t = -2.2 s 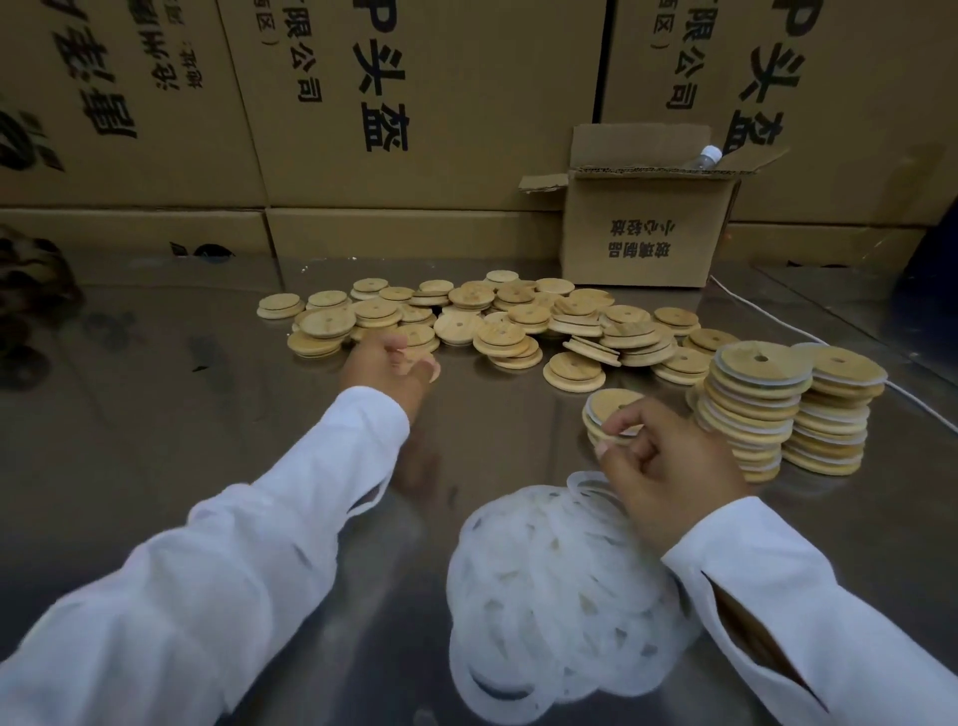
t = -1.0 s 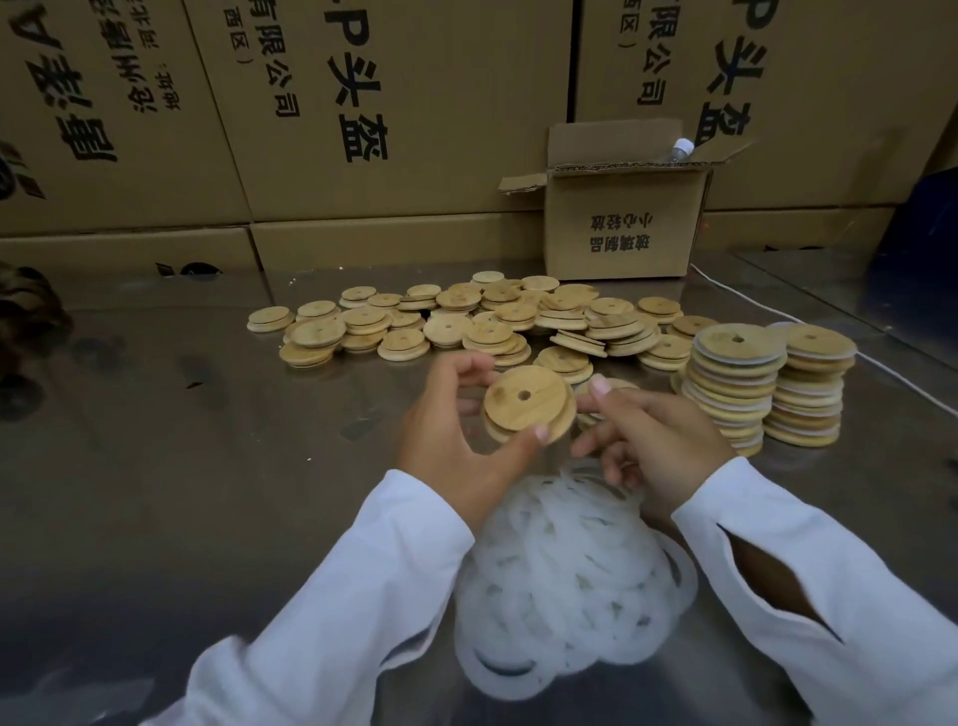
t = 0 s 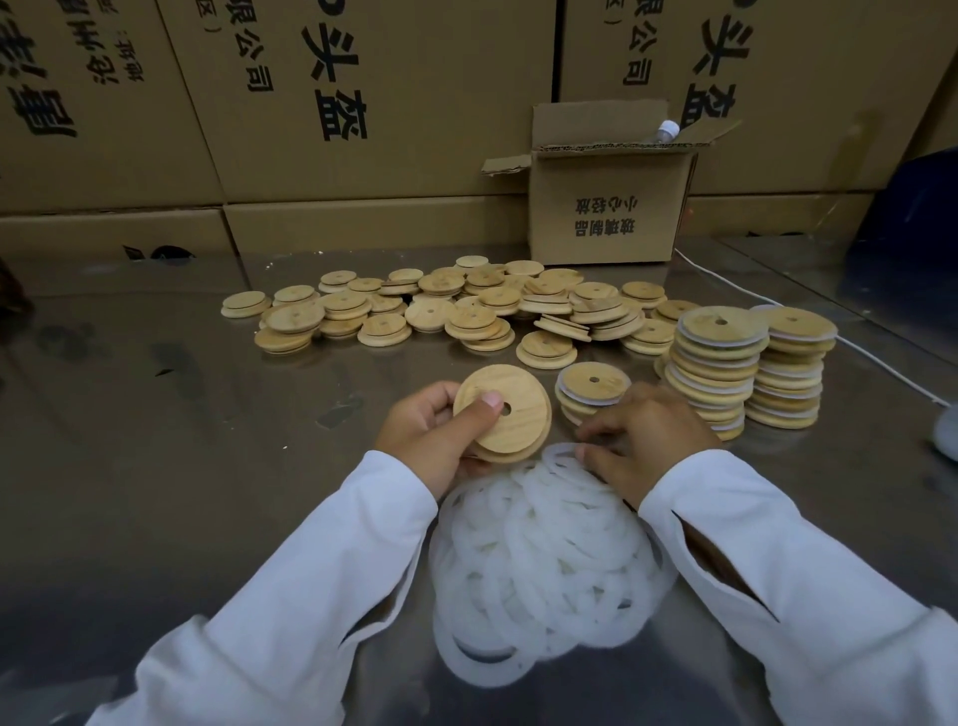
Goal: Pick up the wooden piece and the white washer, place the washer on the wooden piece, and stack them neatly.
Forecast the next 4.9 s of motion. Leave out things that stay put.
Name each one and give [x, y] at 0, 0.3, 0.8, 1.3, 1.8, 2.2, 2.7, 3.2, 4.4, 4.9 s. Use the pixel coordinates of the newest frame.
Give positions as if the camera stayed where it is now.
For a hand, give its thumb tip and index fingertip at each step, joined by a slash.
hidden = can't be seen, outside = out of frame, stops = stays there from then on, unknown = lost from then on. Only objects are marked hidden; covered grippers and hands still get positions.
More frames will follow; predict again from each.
round wooden lid with hole: [503, 412] [503, 406] [486, 403] [543, 422] [547, 423] [541, 418] [533, 403] [521, 420] [522, 401] [518, 397]
white silicone washer ring: hidden hidden [553, 419] [543, 420] [547, 419] [543, 412] [531, 399] [520, 418] [525, 401] [521, 397]
left hand: [496, 395]/[500, 405] [496, 392]/[500, 401] [482, 384]/[490, 379] [540, 412]/[547, 396] [533, 413]/[552, 396] [527, 406]/[548, 385] [517, 391]/[535, 378] [528, 403]/[536, 385] [523, 403]/[510, 383] [516, 393]/[506, 374]
right hand: [570, 439]/[563, 430] [579, 446]/[576, 455] [567, 374]/[561, 382] [560, 372]/[563, 377] [562, 374]/[568, 378] [572, 370]/[574, 381] [558, 376]/[570, 370] [554, 382]/[551, 393] [561, 377]/[566, 392] [561, 376]/[562, 389]

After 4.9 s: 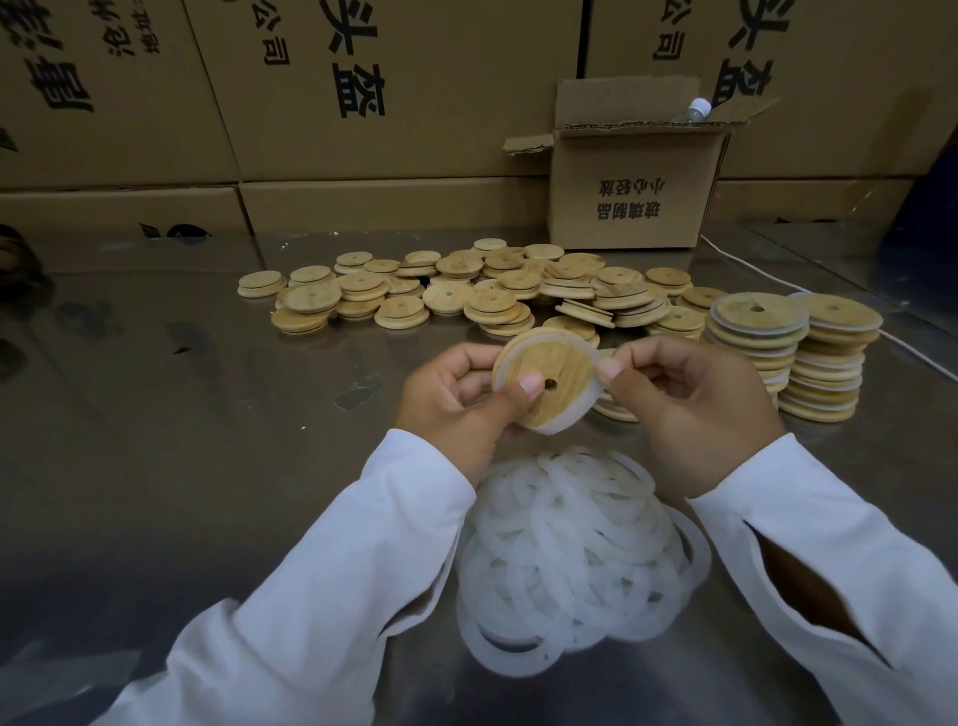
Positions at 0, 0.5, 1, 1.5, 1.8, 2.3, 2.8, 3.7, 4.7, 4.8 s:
left hand: [545, 377]/[534, 358] [554, 392]/[531, 375] [546, 377]/[549, 365] [532, 373]/[536, 370] [548, 383]/[539, 370] [548, 388]/[559, 361] [547, 389]/[557, 359] [558, 387]/[546, 360] stops
right hand: [592, 361]/[593, 374] [583, 375]/[589, 386] [579, 379]/[582, 393] [574, 373]/[579, 389] [571, 373]/[582, 372] [597, 359]/[601, 372] [598, 351]/[596, 357] [594, 364]/[596, 356] [594, 359]/[632, 365] [598, 357]/[639, 367]

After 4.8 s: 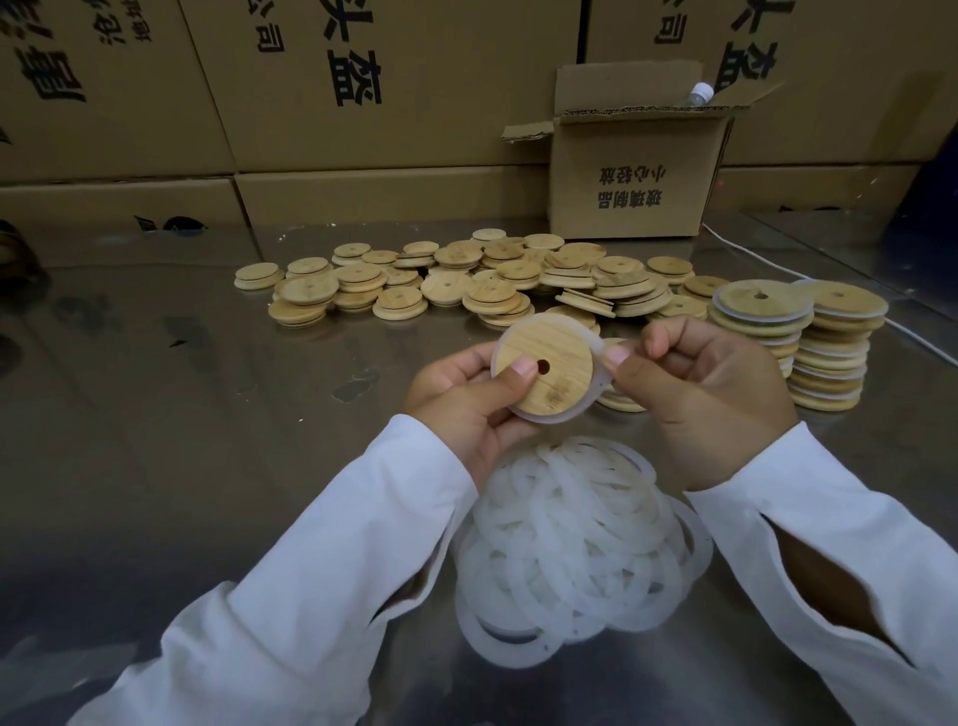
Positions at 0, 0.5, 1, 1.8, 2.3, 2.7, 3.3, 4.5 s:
round wooden lid with hole: [543, 367] [550, 368] [550, 369] [543, 372] [642, 338] [641, 354] [631, 336] [631, 336]
white silicone washer ring: [548, 368] [553, 370] [551, 372] [543, 374] [642, 340] [641, 356] [633, 344] [633, 344]
left hand: [536, 366]/[545, 345] [543, 366]/[550, 347] [544, 368]/[549, 349] [537, 370]/[542, 352] [535, 357]/[517, 317] [541, 360]/[527, 324] [501, 368]/[508, 348] [498, 273]/[488, 271]
right hand: [598, 346]/[639, 355] [598, 349]/[646, 364] [597, 350]/[647, 369] [586, 341]/[579, 361] [644, 346]/[650, 352] [631, 374]/[620, 376] [631, 362]/[645, 344] [581, 406]/[570, 409]

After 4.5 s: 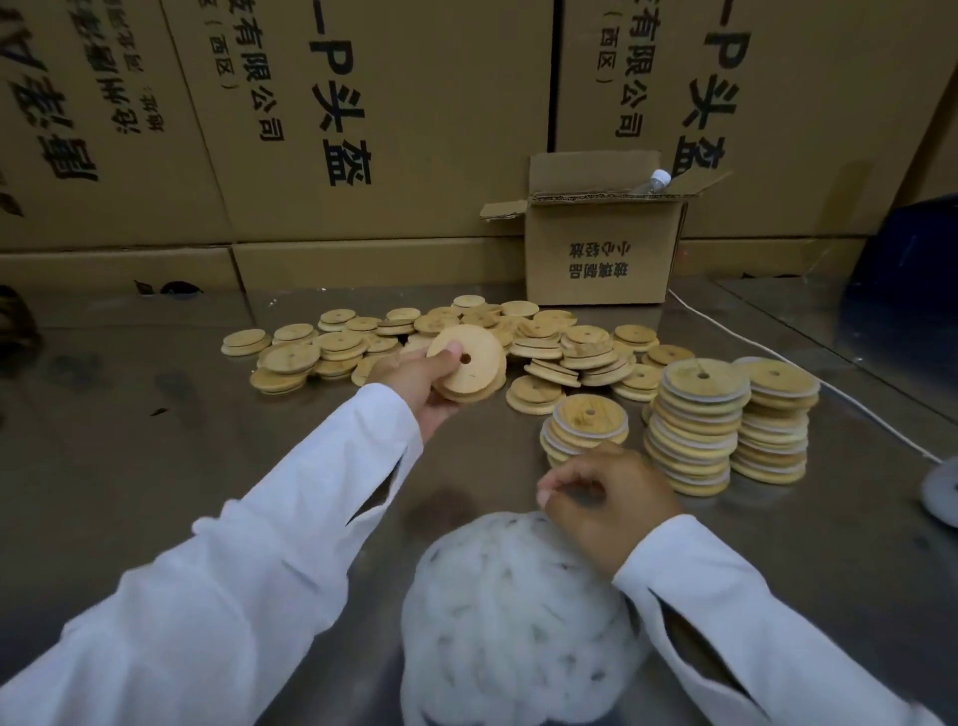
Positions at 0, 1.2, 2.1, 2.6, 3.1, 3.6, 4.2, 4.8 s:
round wooden lid with hole: [467, 364] [478, 473] [516, 489] [525, 490] [518, 477] [514, 464] [499, 492] [492, 484]
white silicone washer ring: hidden [535, 476] [520, 490] [528, 487] [519, 474] [514, 461] [499, 492] [491, 484]
left hand: [462, 352]/[456, 347] [464, 432]/[495, 443] [507, 470]/[530, 461] [509, 474]/[540, 460] [494, 464]/[519, 450] [497, 466]/[509, 447] [505, 481]/[522, 457] [512, 468]/[510, 450]
right hand: [537, 482]/[527, 486] [561, 448]/[552, 451] [530, 448]/[530, 453] [544, 432]/[550, 447] [546, 429]/[544, 444] [547, 432]/[550, 438] [528, 444]/[529, 458] [515, 452]/[527, 448]

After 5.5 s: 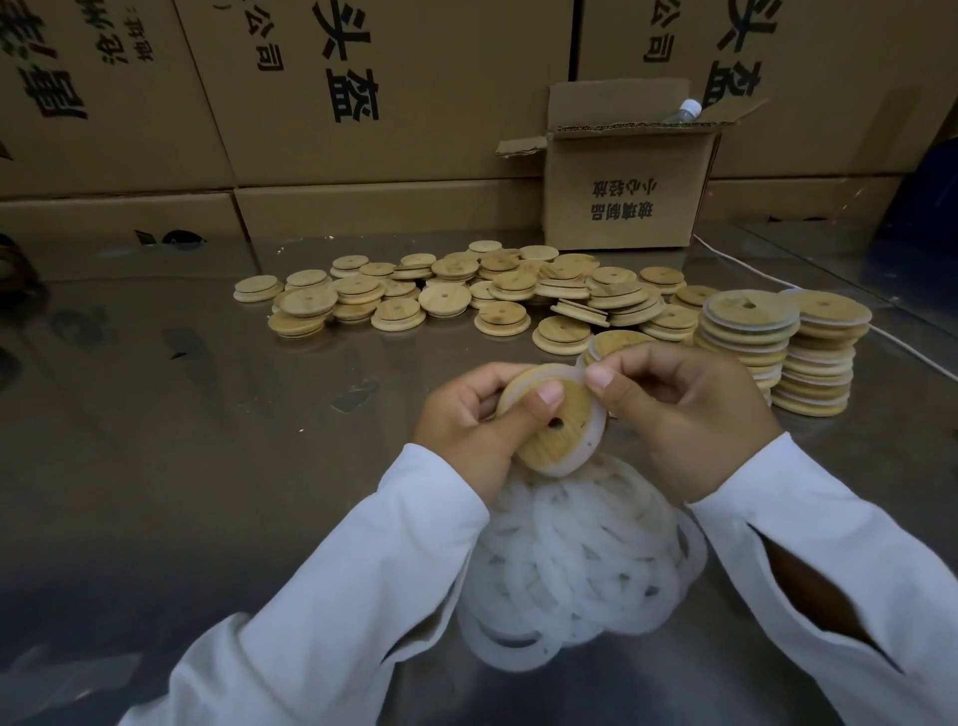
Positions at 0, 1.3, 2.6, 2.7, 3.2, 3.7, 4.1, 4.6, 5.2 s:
round wooden lid with hole: [551, 419] [536, 403] [543, 406] [548, 408] [531, 403] [543, 413] [533, 408] [523, 403] [533, 415]
white silicone washer ring: [554, 419] [539, 403] [546, 406] [551, 406] [532, 402] [545, 415] [536, 408] [526, 403] [536, 415]
left hand: [579, 397]/[569, 382] [534, 370]/[543, 365] [539, 383]/[558, 365] [542, 386]/[559, 368] [526, 378]/[538, 365] [539, 385]/[550, 377] [531, 379]/[542, 368] [519, 376]/[525, 360] [525, 388]/[534, 378]
right hand: [578, 369]/[581, 382] [581, 374]/[580, 388] [583, 369]/[585, 386] [586, 364]/[591, 382] [563, 388]/[578, 391] [583, 381]/[589, 397] [584, 369]/[588, 397] [569, 375]/[567, 400] [580, 379]/[581, 398]

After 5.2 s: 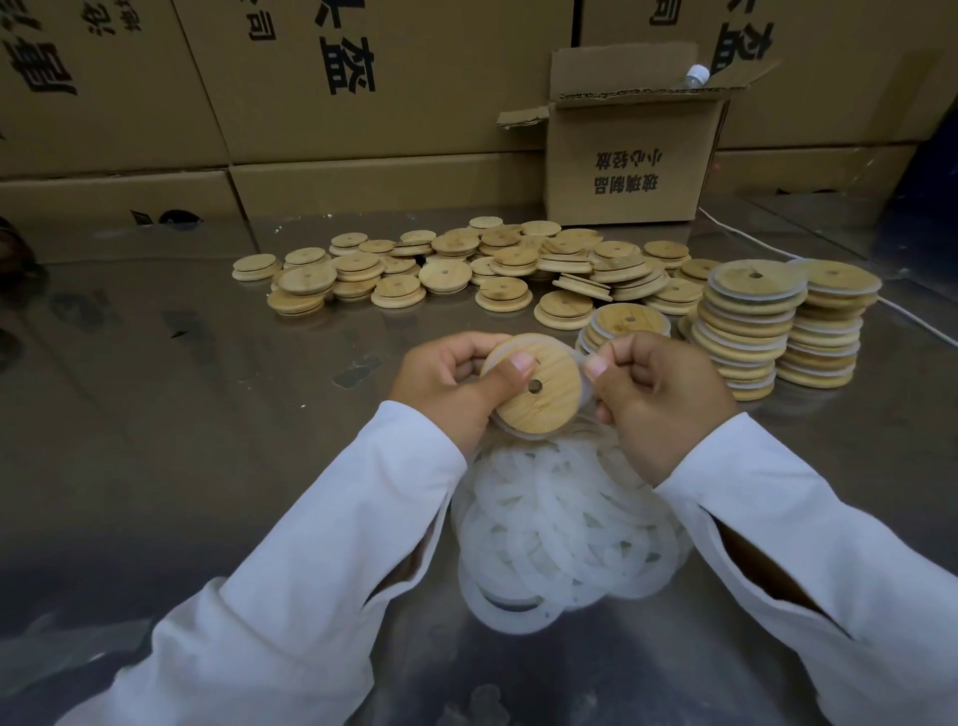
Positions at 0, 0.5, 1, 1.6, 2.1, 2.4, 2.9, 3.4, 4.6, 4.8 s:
round wooden lid with hole: [534, 386] [536, 390] [534, 384] [529, 374] [520, 354] [525, 361] [534, 372] [532, 375] [516, 366] [518, 367]
white silicone washer ring: [537, 386] [537, 391] [537, 385] [532, 377] [521, 354] [527, 361] [537, 372] [535, 375] [519, 368] [518, 368]
left hand: [526, 360]/[535, 349] [526, 362]/[538, 361] [527, 356]/[534, 345] [516, 350]/[527, 339] [524, 347]/[510, 329] [528, 351]/[519, 337] [551, 360]/[527, 343] [534, 359]/[526, 343] [504, 343]/[518, 344] [506, 345]/[513, 341]
right hand: [582, 350]/[583, 369] [581, 351]/[586, 365] [579, 352]/[579, 371] [575, 345]/[573, 355] [560, 365]/[544, 325] [562, 363]/[567, 351] [559, 392]/[578, 382] [560, 403]/[569, 385] [543, 386]/[551, 395] [543, 381]/[542, 389]

